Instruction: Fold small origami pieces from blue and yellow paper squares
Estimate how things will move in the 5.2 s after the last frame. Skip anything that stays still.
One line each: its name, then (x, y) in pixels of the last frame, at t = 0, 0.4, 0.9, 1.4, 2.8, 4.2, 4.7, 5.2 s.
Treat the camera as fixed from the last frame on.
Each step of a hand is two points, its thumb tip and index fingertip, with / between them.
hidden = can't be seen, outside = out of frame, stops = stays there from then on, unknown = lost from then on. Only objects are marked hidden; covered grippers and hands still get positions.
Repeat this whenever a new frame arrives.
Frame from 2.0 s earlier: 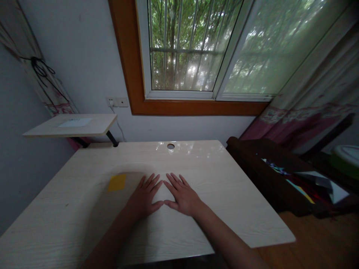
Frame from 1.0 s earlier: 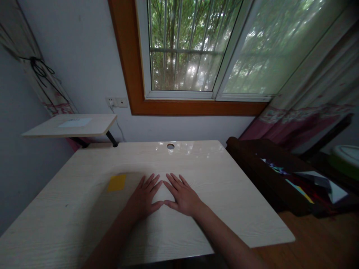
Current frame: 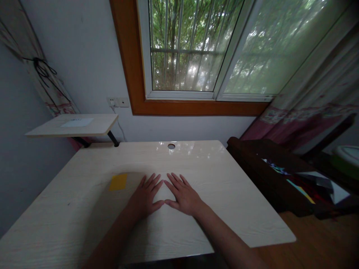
yellow origami paper: (118, 182) (118, 182) (119, 182) hidden (159, 169) (164, 170) stops
left hand: (162, 202)/(164, 182) (157, 194)/(161, 182) (120, 185)/(120, 175) unknown
right hand: (168, 203)/(166, 182) (172, 193)/(168, 181) (176, 187)/(171, 179) (176, 187)/(171, 180) (167, 170)/(166, 165) (166, 171)/(166, 174) (167, 171)/(170, 167) (165, 173)/(167, 165)

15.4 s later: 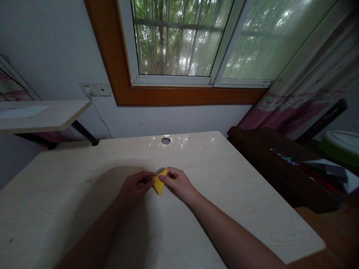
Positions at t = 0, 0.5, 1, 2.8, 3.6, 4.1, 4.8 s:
left hand: (153, 182)/(156, 177) (153, 181)/(157, 176) (153, 183)/(156, 178) (155, 183)/(153, 188) stops
right hand: (159, 176)/(163, 181) (159, 178)/(159, 179) (160, 177)/(159, 178) (159, 178)/(160, 180) (162, 172)/(161, 174) (164, 169)/(164, 172) (158, 177)/(159, 180)

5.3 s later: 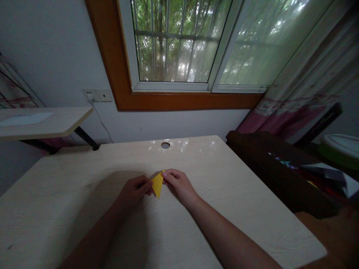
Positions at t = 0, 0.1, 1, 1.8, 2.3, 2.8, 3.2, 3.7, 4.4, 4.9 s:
yellow origami paper: (158, 184) (159, 183) (157, 181) (157, 178) (156, 176) (153, 175) (151, 174) (151, 173) (156, 179) (159, 186)
left hand: (153, 182)/(153, 189) (153, 183)/(153, 189) (152, 181)/(152, 187) (151, 180)/(151, 185) (150, 179)/(151, 184) (147, 176)/(148, 183) (146, 175)/(147, 180) (146, 175)/(147, 180) (150, 179)/(150, 185) (154, 184)/(153, 191)
right hand: (163, 174)/(161, 177) (157, 183)/(156, 185) (164, 174)/(161, 176) (156, 183)/(156, 186) (158, 181)/(156, 185) (156, 185)/(157, 189) (157, 186)/(157, 190) (157, 182)/(156, 185) (157, 182)/(156, 183) (161, 177)/(161, 183)

